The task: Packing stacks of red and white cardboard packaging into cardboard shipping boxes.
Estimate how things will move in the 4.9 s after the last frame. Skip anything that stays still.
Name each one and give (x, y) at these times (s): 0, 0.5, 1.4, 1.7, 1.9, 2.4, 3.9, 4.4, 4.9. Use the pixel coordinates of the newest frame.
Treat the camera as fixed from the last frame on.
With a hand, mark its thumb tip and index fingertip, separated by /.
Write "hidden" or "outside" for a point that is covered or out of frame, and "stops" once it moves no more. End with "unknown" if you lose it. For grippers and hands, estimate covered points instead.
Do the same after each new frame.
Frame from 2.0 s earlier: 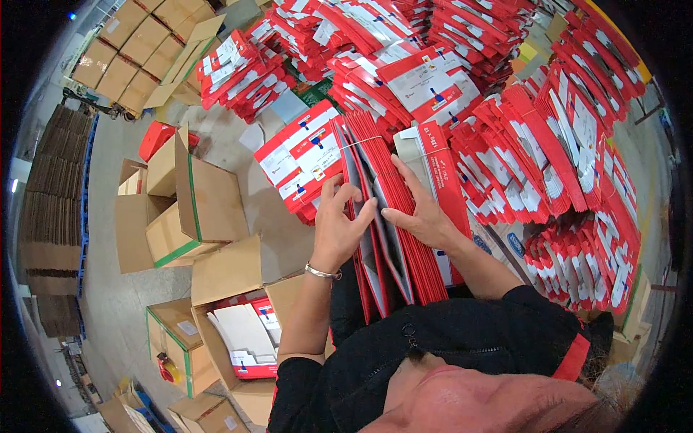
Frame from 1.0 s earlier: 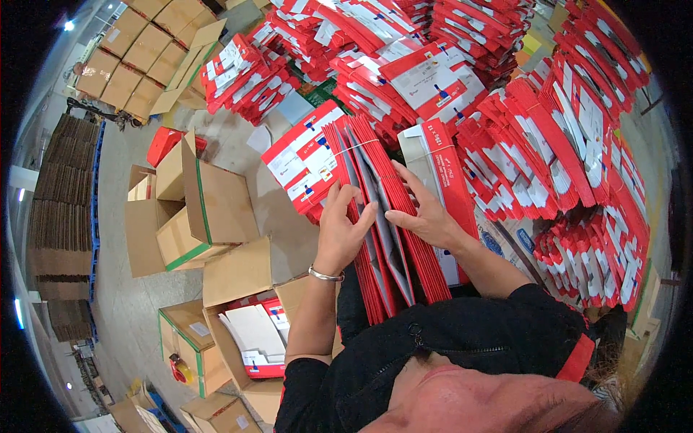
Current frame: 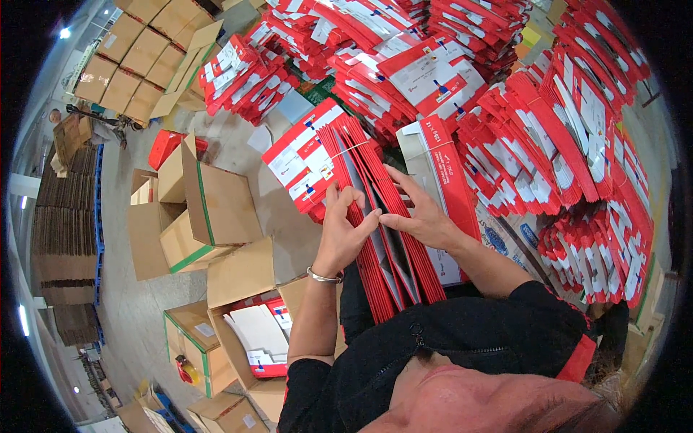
banded bundle of red and white flat cartons: (379, 219) (376, 220) (371, 224) (368, 224) (367, 224) (367, 225) (361, 226) (366, 226) (353, 226)
left hand: (377, 215)/(358, 209) (372, 214)/(361, 210) (370, 218)/(357, 209) (377, 215)/(357, 209) (378, 216)/(356, 211) (363, 220)/(351, 206) (374, 213)/(357, 206) (371, 210)/(358, 192) (353, 215)/(349, 187)
right hand: (381, 219)/(387, 165) (382, 223)/(388, 170) (382, 225)/(386, 171) (378, 228)/(383, 171) (378, 230)/(383, 171) (379, 231)/(384, 168) (383, 230)/(380, 177) (394, 220)/(389, 169) (330, 152)/(322, 127)

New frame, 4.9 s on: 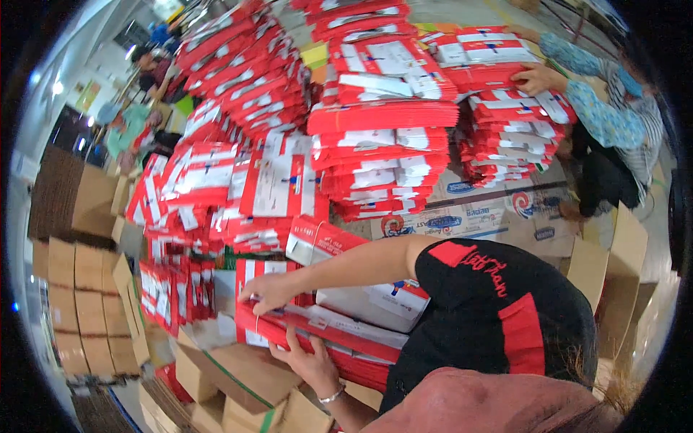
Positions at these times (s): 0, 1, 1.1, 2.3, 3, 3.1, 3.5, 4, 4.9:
banded bundle of red and white flat cartons: (319, 344) (320, 349) (321, 352) (314, 370) (321, 373) (321, 371) (329, 367) (332, 368) (307, 377)
banded bundle of red and white flat cartons: (363, 284) (363, 284) (363, 284) (337, 314) (337, 323) (339, 321) (338, 319) (337, 322) (330, 327)
left hand: (311, 338)/(289, 326) (312, 342)/(282, 325) (309, 347)/(278, 333) (312, 336)/(289, 321) (317, 335)/(306, 338) (311, 343)/(300, 341) (313, 327)/(297, 327) (315, 332)/(301, 326) (314, 339)/(301, 332)
right hand: (257, 314)/(239, 302) (272, 287)/(250, 270) (278, 276)/(257, 256) (312, 310)/(298, 275) (307, 319)/(293, 283) (303, 323)/(291, 285) (300, 327)/(291, 287) (302, 320)/(290, 289) (305, 317)/(294, 283)

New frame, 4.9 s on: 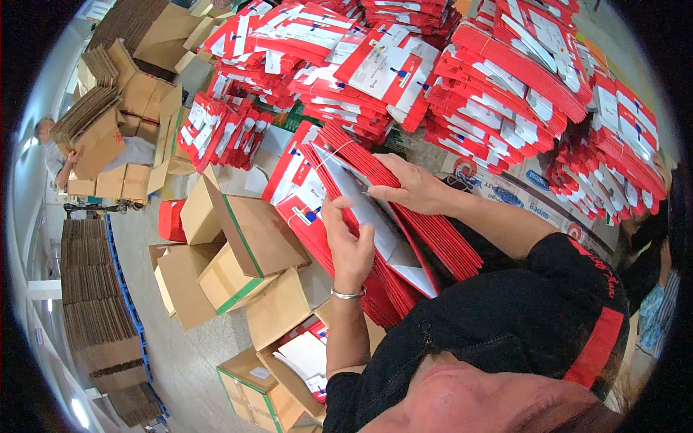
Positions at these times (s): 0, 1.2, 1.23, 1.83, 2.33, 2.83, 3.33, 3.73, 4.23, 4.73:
banded bundle of red and white flat cartons: (334, 258) (328, 244) (329, 244) (322, 249) (322, 246) (321, 248) (320, 248) (321, 246) (327, 266) (353, 269)
banded bundle of red and white flat cartons: (392, 216) (390, 218) (388, 218) (385, 220) (381, 221) (382, 222) (377, 224) (373, 229) (368, 222) (387, 227)
left hand: (364, 223)/(355, 208) (369, 221)/(359, 206) (368, 222)/(360, 207) (371, 220)/(358, 211) (383, 220)/(360, 210) (395, 216)/(362, 210) (391, 219)/(363, 211) (396, 221)/(361, 214) (383, 224)/(339, 199) (348, 249)/(337, 244)
right hand: (371, 194)/(373, 157) (371, 190)/(368, 162) (370, 191)/(367, 163) (372, 188)/(363, 166) (370, 186)/(361, 167) (365, 193)/(359, 168) (362, 192)/(354, 169) (359, 198)/(349, 176) (380, 171)/(357, 148) (383, 208)/(377, 213)

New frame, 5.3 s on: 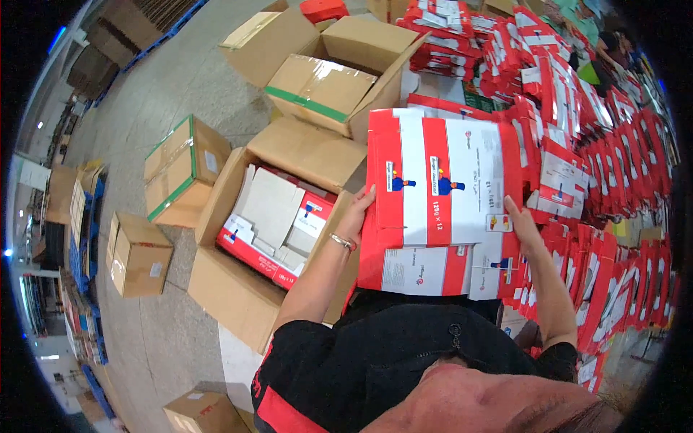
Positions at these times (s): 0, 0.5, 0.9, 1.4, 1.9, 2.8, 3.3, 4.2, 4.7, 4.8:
banded bundle of red and white flat cartons: (439, 200) (361, 203) (253, 250) (260, 225) (275, 205) stops
banded bundle of red and white flat cartons: (455, 216) (375, 216) (262, 265) (265, 235) hidden hidden hidden hidden hidden hidden
banded bundle of red and white flat cartons: (561, 182) (561, 182) (561, 182) (561, 182) (557, 185) (552, 182) (563, 172) (489, 221) (590, 189) (627, 177)
banded bundle of red and white flat cartons: hidden hidden hidden hidden (545, 210) (548, 209) (561, 197) (492, 242) (466, 243) (467, 236)
left hand: (374, 187)/(383, 182) (302, 191)/(304, 189) (212, 226)/(208, 225) (246, 224)/(225, 206) (415, 143)/(422, 134) (550, 152)/(540, 133) (569, 144)/(565, 129) (400, 180)/(402, 170) (415, 196)/(420, 186) (423, 192)/(427, 186)
right hand: (507, 198)/(498, 205) (430, 194)/(427, 176) (294, 262)/(290, 258) (385, 196)/(375, 192) (533, 214)/(528, 221) (542, 217)/(531, 210) (541, 218)/(531, 205) (541, 257)/(522, 241) (612, 229)/(640, 208) (640, 225)/(665, 196)

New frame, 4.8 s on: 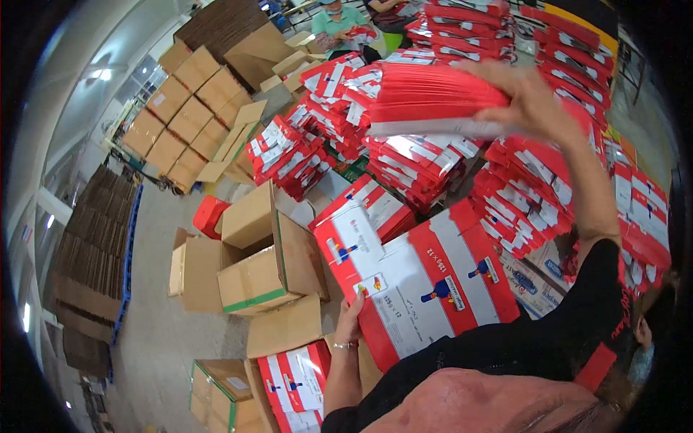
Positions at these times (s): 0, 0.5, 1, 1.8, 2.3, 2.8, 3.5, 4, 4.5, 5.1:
banded bundle of red and white flat cartons: (444, 100) (406, 271) (446, 274) (400, 266) (436, 252) (468, 222) (444, 228) (438, 227) (435, 227) (426, 234)
banded bundle of red and white flat cartons: (417, 281) (464, 279) (412, 272) (399, 252) (441, 252) (487, 236) (470, 223) stops
left hand: (357, 293)/(362, 283) (381, 247)/(394, 247) (387, 260)/(381, 246) (382, 288)/(349, 263) (408, 256)/(403, 243) (442, 250)/(424, 225) (432, 253)/(428, 236) (436, 261)/(415, 227) (430, 258)/(418, 255) (427, 257)/(416, 252)
right hand: (478, 118)/(459, 66) (425, 283)/(398, 292) (487, 255)/(497, 242) (349, 233)/(342, 219) (411, 233)/(401, 221) (447, 229)/(468, 175) (445, 234)/(452, 189) (443, 238)/(449, 189) (437, 238)/(442, 192) (434, 238)/(443, 194)

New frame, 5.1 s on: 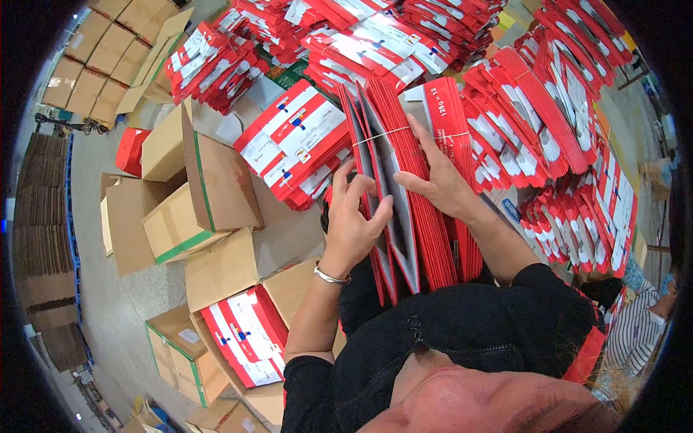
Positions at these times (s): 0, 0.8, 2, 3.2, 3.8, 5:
banded bundle of red and white flat cartons: (398, 189) (390, 193) (389, 196) (379, 199) stops
left hand: (386, 201)/(370, 193) (403, 209)/(374, 192) (408, 206)/(388, 188) (404, 224)/(377, 204) (403, 225)/(381, 209) (407, 233)/(388, 212)
right hand: (396, 177)/(411, 118) (389, 184)/(405, 119) (395, 173)/(396, 120) (386, 190)/(380, 132) (385, 192)/(377, 135) (388, 187)/(385, 133)

